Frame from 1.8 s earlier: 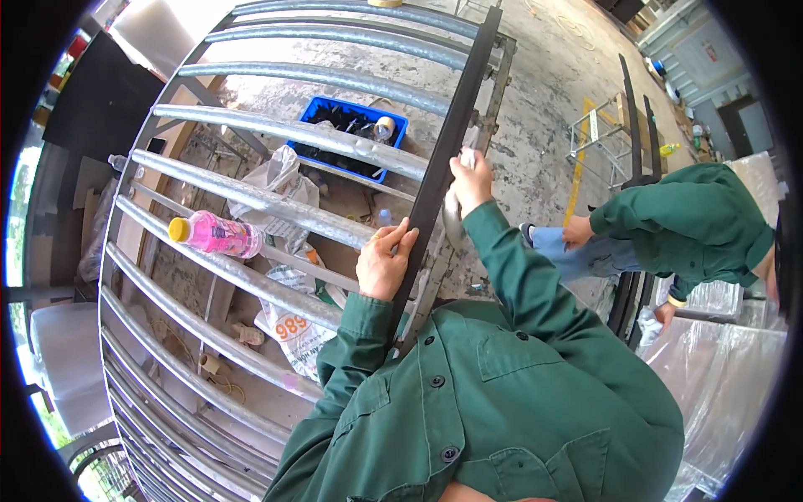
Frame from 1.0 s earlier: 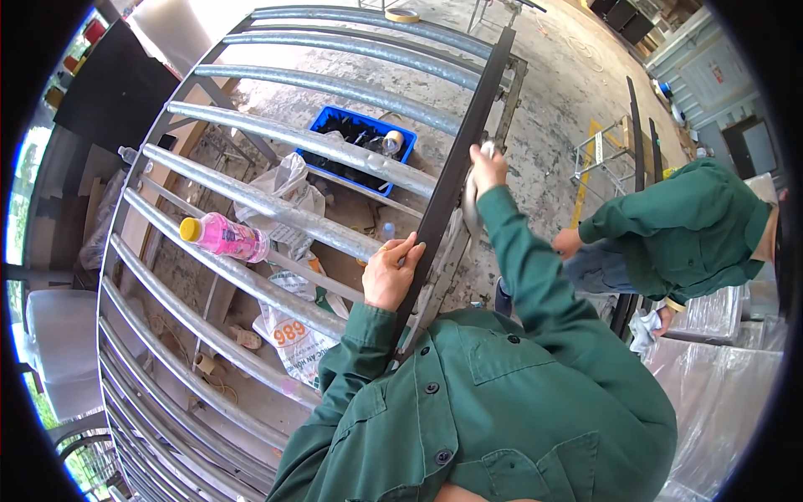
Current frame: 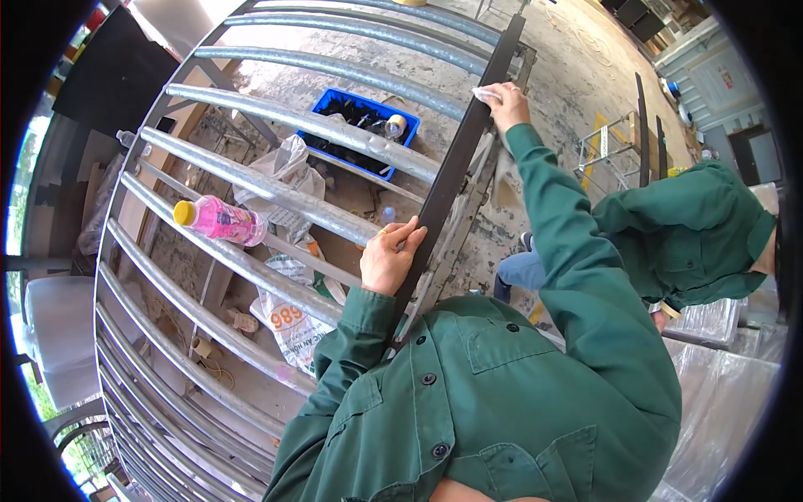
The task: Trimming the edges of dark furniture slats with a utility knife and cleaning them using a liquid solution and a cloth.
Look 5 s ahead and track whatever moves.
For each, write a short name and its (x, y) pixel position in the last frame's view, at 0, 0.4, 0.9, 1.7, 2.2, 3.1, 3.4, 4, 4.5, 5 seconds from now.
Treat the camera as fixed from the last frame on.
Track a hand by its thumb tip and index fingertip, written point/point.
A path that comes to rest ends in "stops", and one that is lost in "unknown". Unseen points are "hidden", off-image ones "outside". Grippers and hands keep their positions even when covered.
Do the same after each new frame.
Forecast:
dirty white cloth: (487, 97) (440, 292) (431, 267) (448, 197) (459, 246) (457, 230) (471, 197) (499, 181) (466, 218) (480, 189)
left hand: (423, 232)/(417, 221) (417, 227)/(415, 219) (415, 226)/(413, 218) (400, 229)/(397, 223) (415, 231)/(411, 220) (417, 227)/(410, 219) (421, 225)/(413, 217) (414, 227)/(407, 219) (419, 225)/(414, 216) unknown
right hand: (485, 96)/(485, 90) (455, 296)/(441, 294) (440, 273)/(430, 268) (439, 174)/(448, 189) (437, 208)/(448, 200) (449, 186)/(451, 181) (469, 150)/(473, 146) (507, 124)/(498, 145) (447, 181)/(460, 185) (461, 144)/(476, 160)

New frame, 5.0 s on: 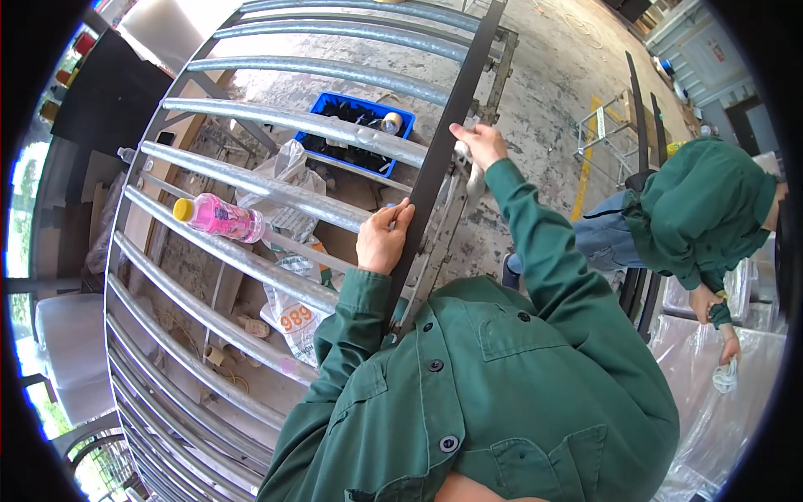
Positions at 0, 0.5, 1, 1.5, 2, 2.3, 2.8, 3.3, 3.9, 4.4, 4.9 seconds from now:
dirty white cloth: (472, 172) (475, 177) (465, 241) (474, 157) (474, 127) (471, 126) (474, 136) (479, 203) (459, 202) (469, 205) (465, 216)
right hand: (448, 129)/(465, 145) (453, 134)/(462, 145) (438, 210)/(443, 208) (456, 105)/(469, 113) (471, 86)/(475, 90) (466, 82)/(471, 86) (467, 86)/(474, 93) (461, 155)/(463, 156) (433, 179)/(443, 173) (466, 170)/(452, 140) (462, 160)/(454, 133)

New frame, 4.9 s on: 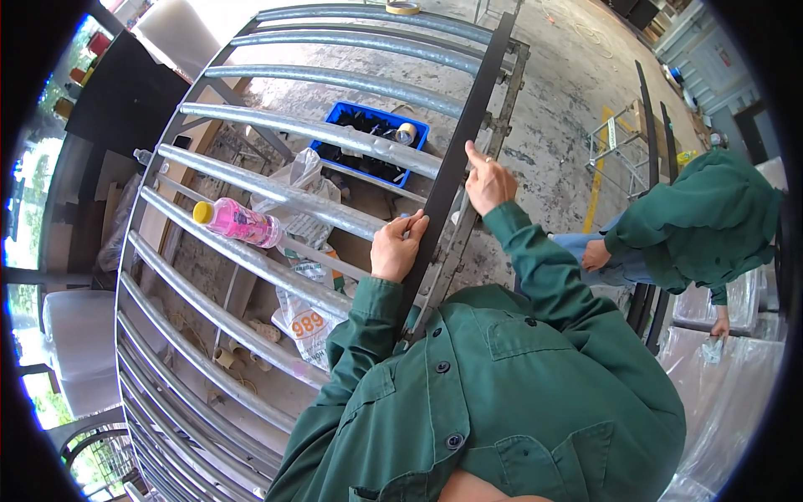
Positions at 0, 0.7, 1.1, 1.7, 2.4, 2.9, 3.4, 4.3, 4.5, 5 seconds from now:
dirty white cloth: (478, 226) (472, 242) (483, 282) (518, 241) (541, 277) (596, 316) (567, 304) (547, 279) (548, 277) (566, 289)
pink bottle with yellow cap: (240, 222) (240, 222) (240, 222) (240, 222) (240, 222) (240, 222) (240, 222) (237, 223) (289, 206) (539, 269)
left hand: (424, 221)/(419, 215) (425, 217)/(419, 213) (420, 220)/(413, 214) (515, 254)/(505, 225) (538, 264)/(536, 251) (484, 264)/(488, 257) (192, 316)/(182, 295) (239, 222)/(205, 214) (290, 209)/(235, 166) (502, 290)/(557, 241)
right hand: (476, 171)/(467, 145) (472, 211)/(455, 199) (481, 233)/(482, 244) (530, 238)/(528, 220) (547, 297)/(536, 275) (622, 295)/(605, 288) (604, 259)/(587, 278) (561, 242)/(545, 239) (569, 242)/(553, 234) (583, 267)/(571, 271)

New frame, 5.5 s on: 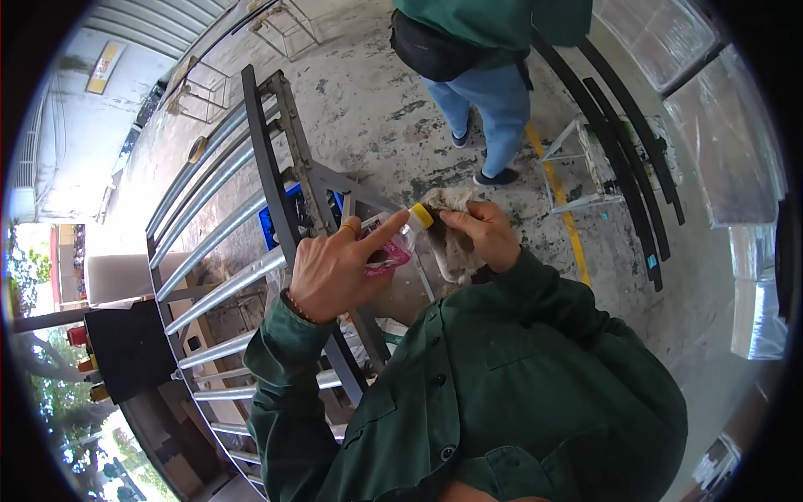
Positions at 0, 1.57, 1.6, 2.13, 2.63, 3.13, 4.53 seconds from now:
dirty white cloth: (452, 232) (398, 59) (398, 59) (404, 49) (374, 56) (367, 51) (276, 113)
pink bottle with yellow cap: (386, 242) (163, 176) (167, 176) (180, 173) (178, 189) (172, 176) (172, 176)
left hand: (386, 271)/(401, 213) (173, 166)/(155, 191) (173, 168)/(156, 194) (185, 171)/(170, 194) (181, 185)/(166, 207) (176, 227)/(177, 225) (269, 154)/(268, 152)
right hand: (445, 215)/(436, 220) (400, 25)/(386, 30) (399, 25)/(385, 30) (406, 23)/(396, 27) (377, 34)/(368, 39) (365, 31)/(357, 36) (283, 120)/(279, 117)

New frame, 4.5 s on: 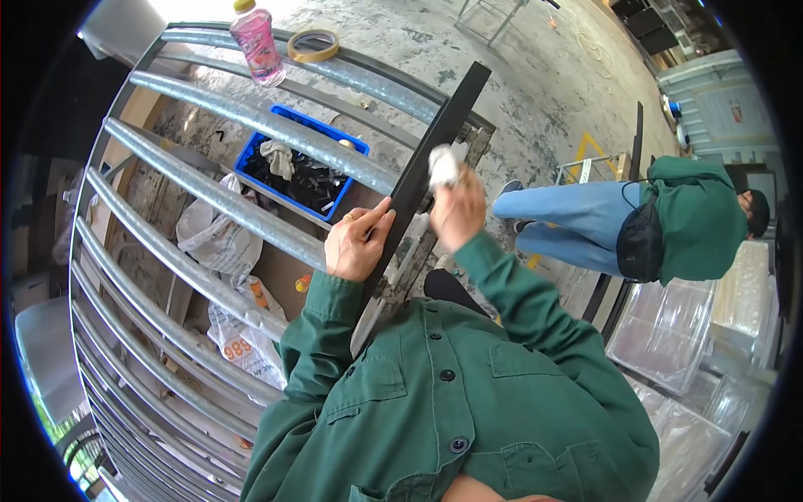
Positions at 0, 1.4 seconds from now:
dirty white cloth: (443, 167) (457, 136)
right hand: (439, 186)/(439, 172) (449, 163)/(446, 153)

